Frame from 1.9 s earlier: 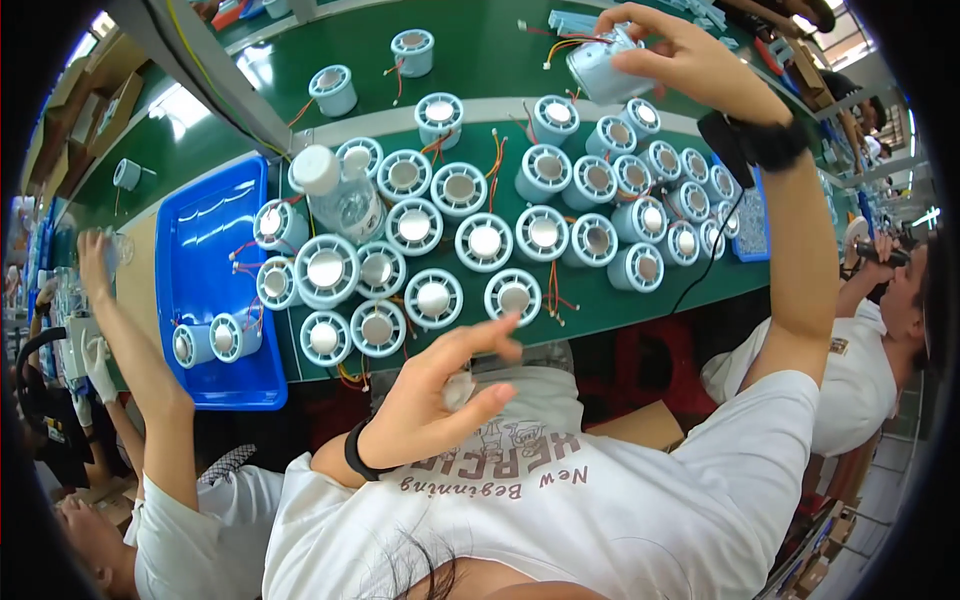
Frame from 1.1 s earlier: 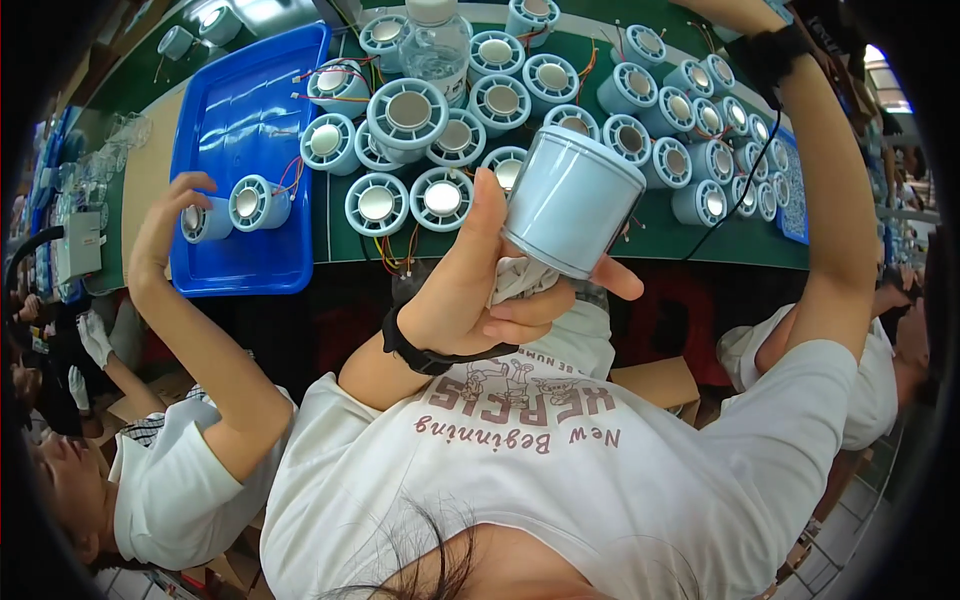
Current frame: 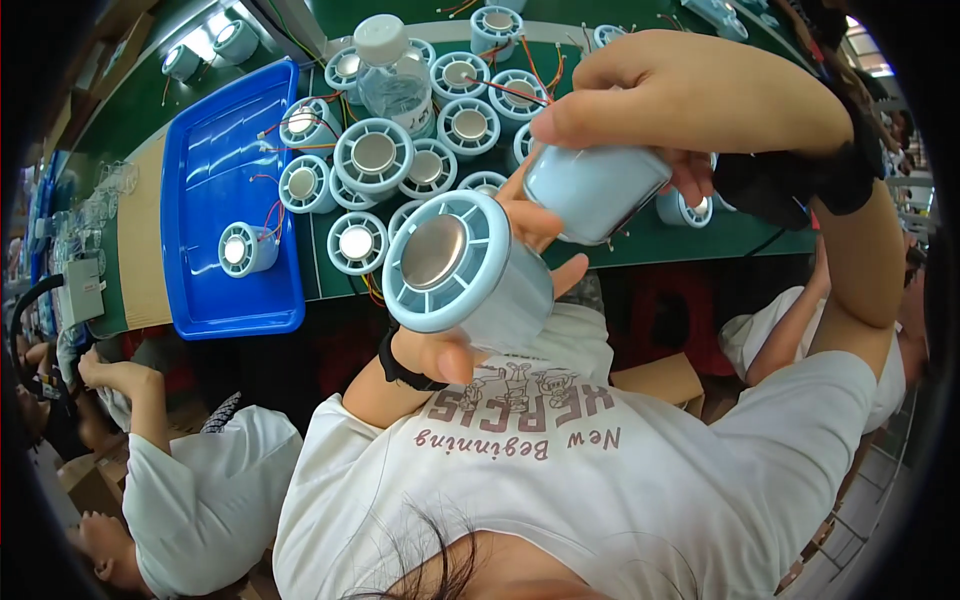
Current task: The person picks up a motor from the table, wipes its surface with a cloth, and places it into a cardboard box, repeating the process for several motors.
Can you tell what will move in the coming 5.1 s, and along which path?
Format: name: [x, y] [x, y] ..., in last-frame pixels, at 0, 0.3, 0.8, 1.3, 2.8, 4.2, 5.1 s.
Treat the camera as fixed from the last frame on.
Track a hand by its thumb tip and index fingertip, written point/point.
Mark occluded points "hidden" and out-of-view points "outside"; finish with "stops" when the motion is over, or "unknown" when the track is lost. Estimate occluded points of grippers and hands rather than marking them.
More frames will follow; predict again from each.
light blue cylindrical motor: [465, 270] [472, 294] [597, 368] [646, 399] [642, 451] hidden hidden
light blue cylindrical motor: [595, 187] [603, 235] [672, 413] [652, 477] hidden hidden hidden
light blue cylindrical motor: hidden hidden hidden hidden hidden [627, 148] [482, 298]
small white cloth: hidden hidden [578, 430] [608, 434] hidden [538, 252] hidden
left hand: [458, 365]/[537, 183] [399, 358]/[535, 218] [504, 313]/[653, 340] [641, 387]/[659, 403] [605, 427]/[619, 403] [600, 281]/[572, 161] [524, 397]/[539, 232]
right hand: [548, 137]/[595, 140] [553, 177]/[627, 225] [665, 464]/[672, 374] [638, 479]/[663, 471] [630, 446]/[653, 453] [671, 148]/[618, 95] [610, 15]/outside

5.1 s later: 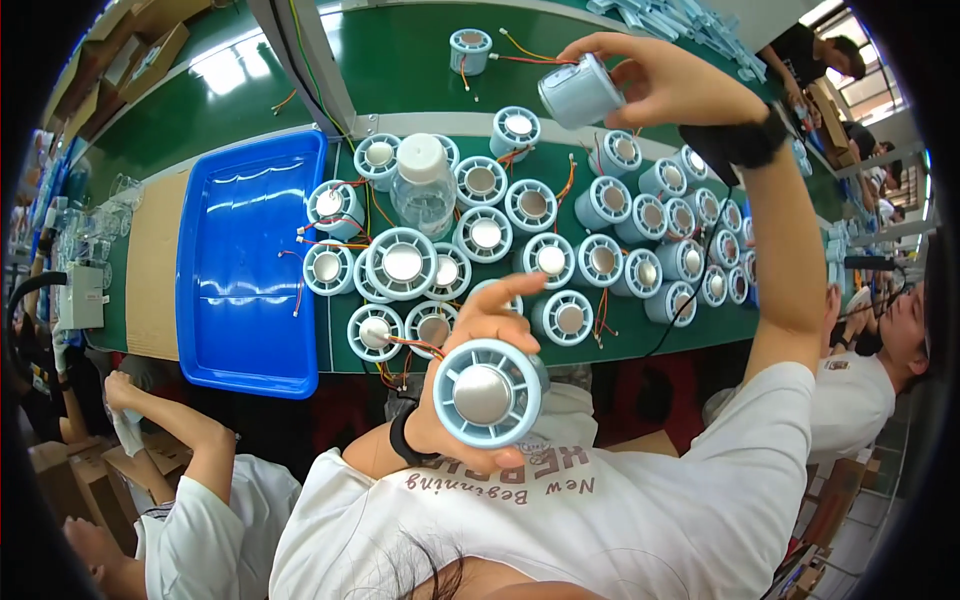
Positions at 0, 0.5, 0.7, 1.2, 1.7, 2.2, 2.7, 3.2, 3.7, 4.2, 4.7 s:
light blue cylindrical motor: [487, 393] [544, 466] [526, 460] [498, 391] [579, 403] [633, 452] [637, 472] [637, 477] [582, 399] [522, 333] [521, 326]
light blue cylindrical motor: [579, 90] [616, 366] [609, 383] [601, 365] [706, 461] [624, 544] [623, 539] hidden hidden hidden hidden
small white cloth: hidden hidden hidden [517, 451] [560, 454] [581, 476] [581, 489] [581, 495] [509, 405] hidden hidden
left hand: [520, 478]/[542, 347] [563, 516]/[587, 425] [513, 535]/[562, 418] [379, 382]/[532, 328] [487, 371]/[611, 377] [625, 430]/[632, 410] [638, 398]/[644, 473] [635, 401]/[650, 486] [539, 412]/[535, 354] [501, 383]/[481, 315] [509, 379]/[507, 321]
right hand: [619, 127]/[569, 67] [625, 356]/[613, 301] [621, 362]/[606, 320] [616, 391]/[611, 330] [701, 480]/[705, 441] [615, 540]/[623, 543] [620, 533]/[634, 542] [604, 516]/[684, 476] [548, 415]/[592, 361] [495, 351]/[535, 311] [555, 403]/[583, 342]

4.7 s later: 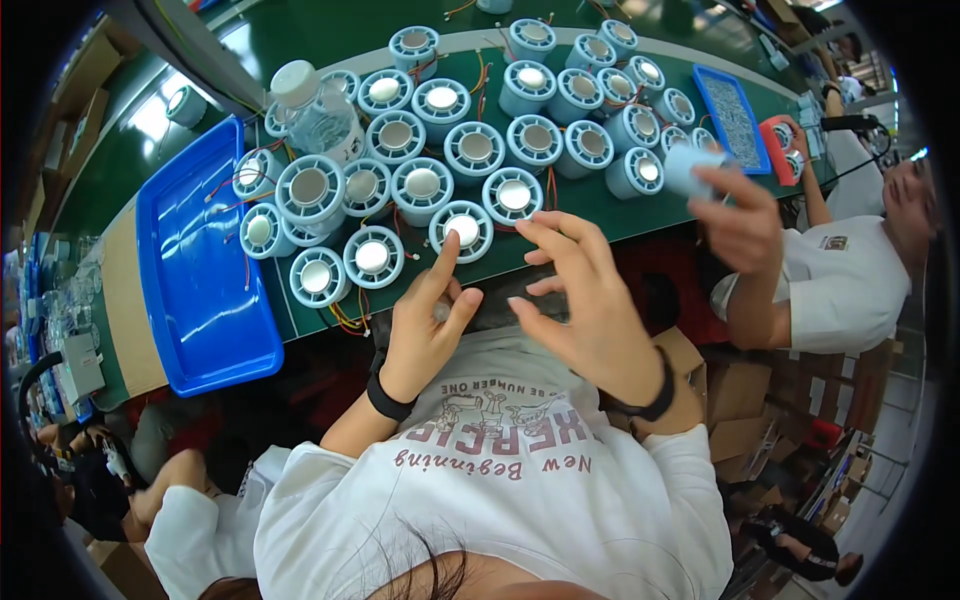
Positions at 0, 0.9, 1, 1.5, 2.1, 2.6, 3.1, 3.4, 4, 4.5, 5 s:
light blue cylindrical motor: hidden outside outside outside [618, 4] [518, 309] [499, 349] [483, 329] [488, 344] [469, 372] [419, 331]
light blue cylindrical motor: hidden outside [641, 1] [602, 7] [662, 53] [622, 317] [610, 350] [601, 329] [616, 347] [592, 236] [415, 132]
small white cloth: hidden hidden hidden hidden [509, 314] [502, 383] [486, 433] [478, 423] [484, 430] [450, 417] [419, 404]
left hand: [476, 295]/[456, 233] [593, 322]/[601, 317] [591, 336]/[602, 331] [584, 308]/[601, 298] [558, 322]/[530, 224] [515, 343]/[549, 276] [388, 329]/[566, 301] [383, 312]/[560, 298] [393, 310]/[577, 321] [449, 410]/[557, 314] [326, 332]/[492, 285]
right hand: [525, 304]/[527, 220] outside outside [599, 16]/outside [641, 58]/outside [600, 364]/[603, 215] [649, 400]/[628, 230] [626, 429]/[597, 244] [637, 427]/[599, 283] [594, 307]/[583, 186] [402, 178]/[395, 83]

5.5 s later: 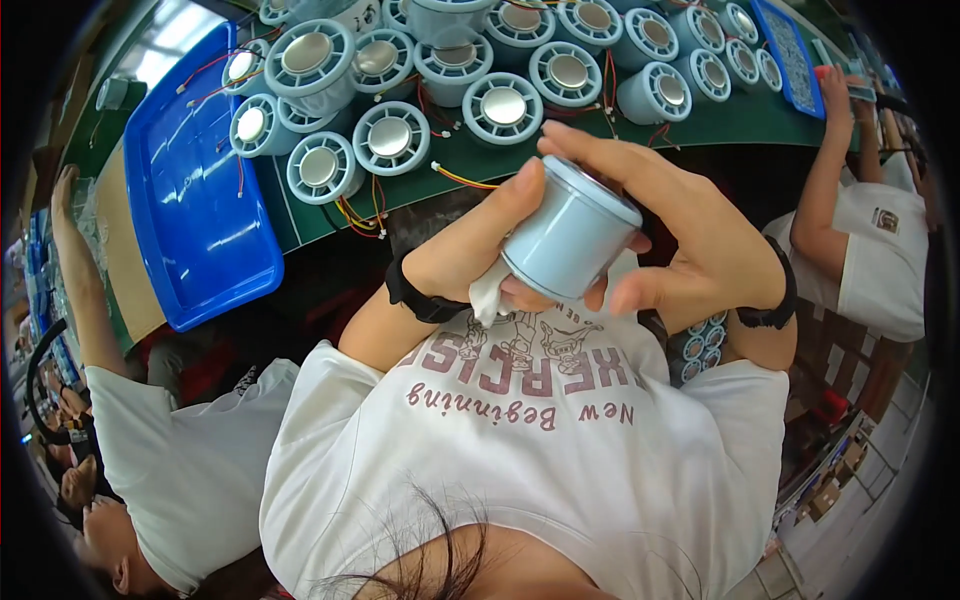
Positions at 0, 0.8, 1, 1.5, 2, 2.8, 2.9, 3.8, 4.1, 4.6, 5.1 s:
light blue cylindrical motor: [570, 228] [745, 392] [693, 420] hidden hidden hidden hidden hidden hidden hidden hidden
light blue cylindrical motor: outside outside outside outside outside outside outside [662, 261] [648, 242] [762, 350] [672, 429]
small white cloth: [489, 294] [612, 340] [611, 335] [579, 312] [549, 292] hidden hidden [600, 290] [609, 277] hidden hidden
left hand: [505, 131]/[631, 209] [681, 308]/[658, 359] [672, 300]/[658, 344] [672, 293]/[656, 321] [647, 250]/[651, 271] [640, 281]/[654, 246] [647, 262]/[667, 174] [668, 197]/[675, 250] [661, 200]/[671, 242] [712, 295]/[702, 301] [690, 314]/[683, 314]
right hand: [597, 324]/[571, 138] [760, 395]/[755, 377] [689, 413]/[704, 418] [678, 404]/[701, 405] unknown

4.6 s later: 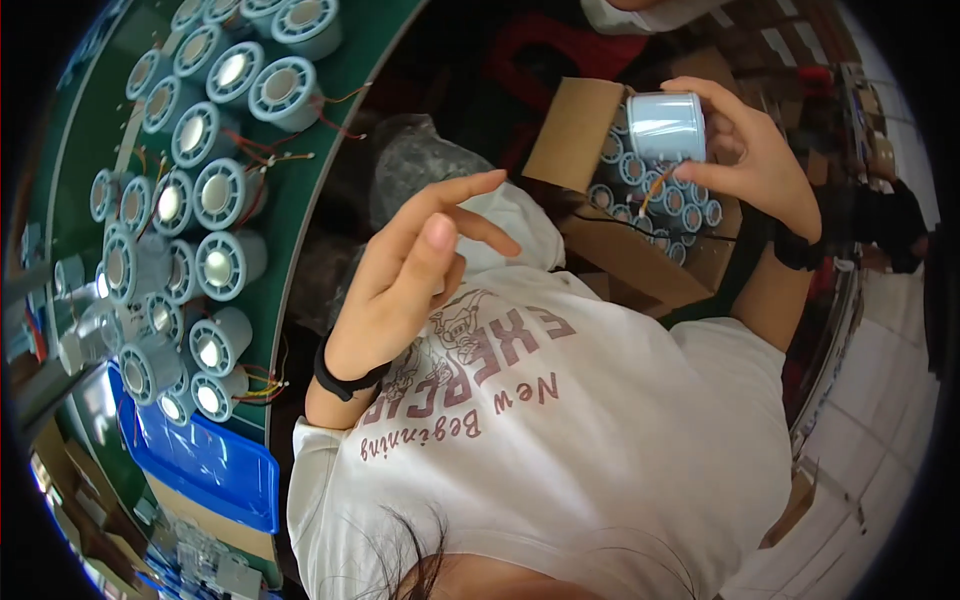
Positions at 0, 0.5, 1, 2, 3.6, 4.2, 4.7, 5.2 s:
light blue cylindrical motor: [666, 127] [702, 242] hidden hidden hidden hidden hidden hidden
light blue cylindrical motor: [69, 274] [69, 274] [69, 274] [98, 145] [575, 120] [603, 182] hidden hidden
small white cloth: hidden hidden hidden hidden [416, 308] [424, 269] [339, 328] [255, 391]
left hand: [448, 206]/[502, 186] [500, 213]/[521, 202] [482, 215]/[506, 195] [297, 264]/[325, 207] [388, 178]/[489, 177] [408, 166]/[457, 145] [374, 195]/[409, 156] [244, 370]/[223, 375]
right hand: [682, 177]/[665, 95] [696, 251]/[710, 235] [717, 129]/[730, 103] [100, 132]/[86, 167] [637, 180]/[585, 81] [604, 201]/[599, 164] [554, 96]/[544, 61] [218, 87]/[157, 70]

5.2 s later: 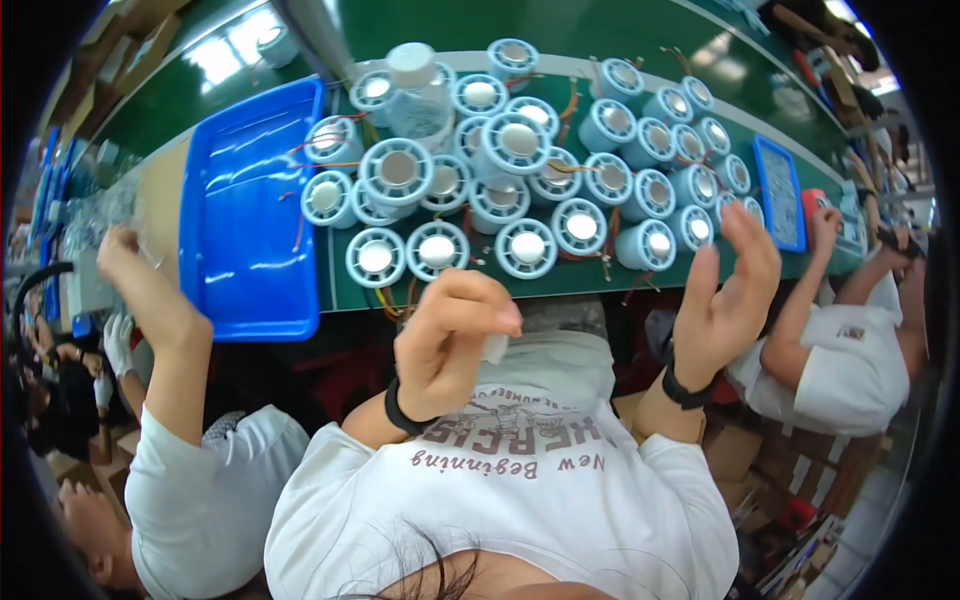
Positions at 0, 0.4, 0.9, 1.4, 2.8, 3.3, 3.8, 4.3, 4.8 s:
light blue cylindrical motor: [750, 213] [750, 213] [747, 217] [760, 186] [755, 132] stops
light blue cylindrical motor: [726, 210] [726, 210] [726, 210] [726, 210] [726, 210] [762, 206] [769, 206] [769, 206] hidden
light blue cylindrical motor: [711, 136] [711, 136] [711, 136] [711, 136] [711, 136] [711, 136] [709, 132] [730, 145] [730, 145]
light blue cylindrical motor: [694, 94] [694, 94] [694, 94] [694, 94] [694, 94] [694, 94] [694, 94] [721, 103] [728, 117]
small white cloth: [495, 348] [528, 336] hidden hidden hidden hidden hidden hidden hidden
left hand: [484, 319]/[516, 324] [522, 309]/[560, 319] [553, 309]/[589, 316] [559, 305]/[593, 314] [579, 312]/[608, 311] [576, 308]/[604, 305] stops
right hand: [698, 252]/[721, 218] [744, 241]/[752, 195] [728, 230]/[750, 195] [746, 189]/[770, 166] [732, 208]/[737, 171] [754, 200]/[770, 182] [691, 142]/[697, 88] [696, 112]/[720, 96] [714, 175]/[751, 147]

